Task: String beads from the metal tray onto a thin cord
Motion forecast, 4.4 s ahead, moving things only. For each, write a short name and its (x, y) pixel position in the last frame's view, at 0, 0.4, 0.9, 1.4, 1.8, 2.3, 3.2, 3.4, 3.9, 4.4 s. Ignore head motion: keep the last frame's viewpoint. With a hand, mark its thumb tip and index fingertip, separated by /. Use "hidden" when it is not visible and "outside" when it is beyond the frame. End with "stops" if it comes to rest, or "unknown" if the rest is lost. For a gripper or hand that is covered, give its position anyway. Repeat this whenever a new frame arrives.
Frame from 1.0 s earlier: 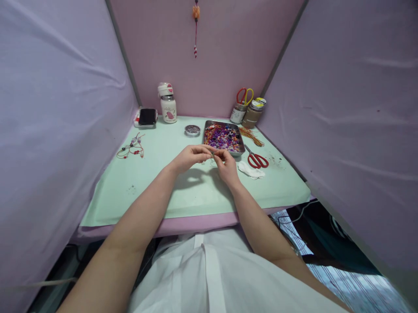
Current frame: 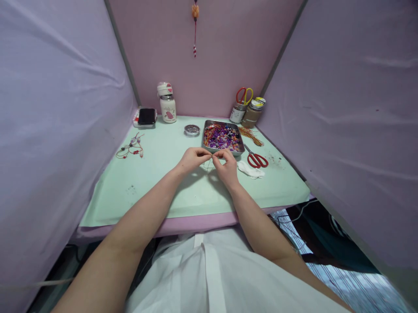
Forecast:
thin cord with beads: (210, 160) (206, 161) (205, 162) (201, 162) (200, 160) (205, 160) (209, 160) (210, 159) (212, 160) (216, 160)
left hand: (212, 156)/(213, 157) (210, 154)/(210, 155) (212, 155)/(210, 158) (209, 151)/(205, 153) (203, 150)/(202, 151) (208, 151)/(208, 152) (210, 154)/(212, 155) (211, 155)/(213, 156) (213, 158)/(215, 159) (213, 160)/(215, 161)
right hand: (215, 156)/(215, 158) (210, 160)/(209, 158) (208, 163)/(201, 163) (204, 167)/(202, 166) (203, 169)/(202, 171) (209, 159)/(210, 166) (213, 154)/(212, 161) (213, 154)/(213, 161) (215, 155)/(215, 155) (231, 147)/(233, 149)

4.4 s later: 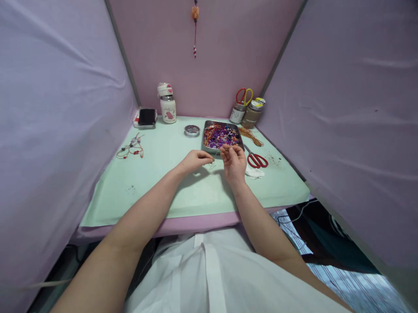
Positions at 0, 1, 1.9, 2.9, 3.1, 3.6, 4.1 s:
thin cord with beads: (216, 160) (215, 159) (212, 159) (210, 162) (209, 162) (206, 159) (205, 158)
left hand: (213, 161)/(215, 161) (214, 158)/(217, 158) (213, 155)/(213, 155) (214, 158)/(216, 155) (213, 157)/(215, 155) (209, 151)/(210, 148) (207, 150)/(207, 150)
right hand: (231, 147)/(233, 149) (219, 151)/(223, 154) (220, 151)/(221, 151) (215, 155)/(215, 157) (212, 156)/(213, 158) stops

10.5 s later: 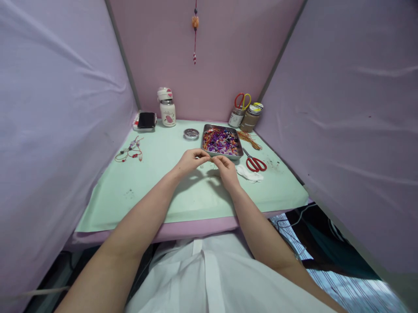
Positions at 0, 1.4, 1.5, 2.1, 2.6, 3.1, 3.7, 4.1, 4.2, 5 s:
thin cord with beads: (211, 161) (208, 163) (207, 164) (202, 167) (196, 171) (205, 164) (207, 164) (209, 165) stops
left hand: (210, 158)/(210, 159) (209, 156)/(208, 158) (209, 157)/(208, 158) (211, 160)/(209, 162) (205, 156)/(203, 157) (208, 156)/(207, 156) (211, 158)/(209, 159) (211, 160)/(211, 161) (211, 160)/(212, 161) (213, 164)/(215, 166)
right hand: (214, 158)/(212, 160) (217, 162)/(215, 160) (214, 164)/(211, 162) (203, 169)/(201, 169) (194, 185)/(192, 186) (209, 165)/(211, 172) (210, 165)/(213, 171) (211, 165)/(213, 171) (211, 163)/(213, 169) (213, 161)/(213, 161)

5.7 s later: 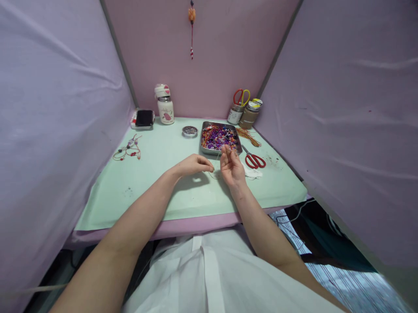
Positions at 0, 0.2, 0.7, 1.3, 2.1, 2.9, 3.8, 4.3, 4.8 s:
left hand: (213, 170)/(214, 170) (213, 171)/(214, 172) (213, 164)/(214, 164) (212, 159)/(212, 159) (212, 162)/(214, 161) (209, 158)/(211, 156) (210, 159)/(209, 160) stops
right hand: (231, 150)/(233, 150) (233, 150)/(235, 149) (219, 155)/(223, 156) (221, 156)/(222, 154) (215, 159)/(217, 159) (213, 162)/(215, 160) stops

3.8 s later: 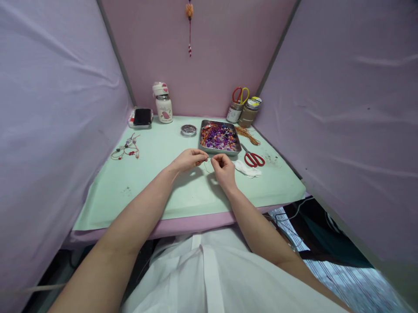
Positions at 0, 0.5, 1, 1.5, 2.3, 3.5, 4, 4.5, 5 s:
thin cord with beads: (208, 162) (209, 161) (210, 161) (213, 161) (210, 160) (200, 152) (201, 148) (199, 163) (205, 163)
left hand: (208, 157)/(208, 158) (210, 159)/(210, 159) (210, 158)/(210, 159) (209, 159)/(209, 160) (203, 161)/(205, 156) (182, 141)/(185, 134) (177, 142)/(182, 138) (185, 151)/(187, 151) (211, 156)/(211, 160)
right hand: (212, 158)/(213, 160) (211, 159)/(211, 158) (212, 158)/(213, 160) (221, 155)/(222, 157) (222, 154)/(223, 157) (220, 156)/(218, 159) (230, 152)/(228, 157) (219, 155)/(218, 160) (214, 157)/(213, 161)

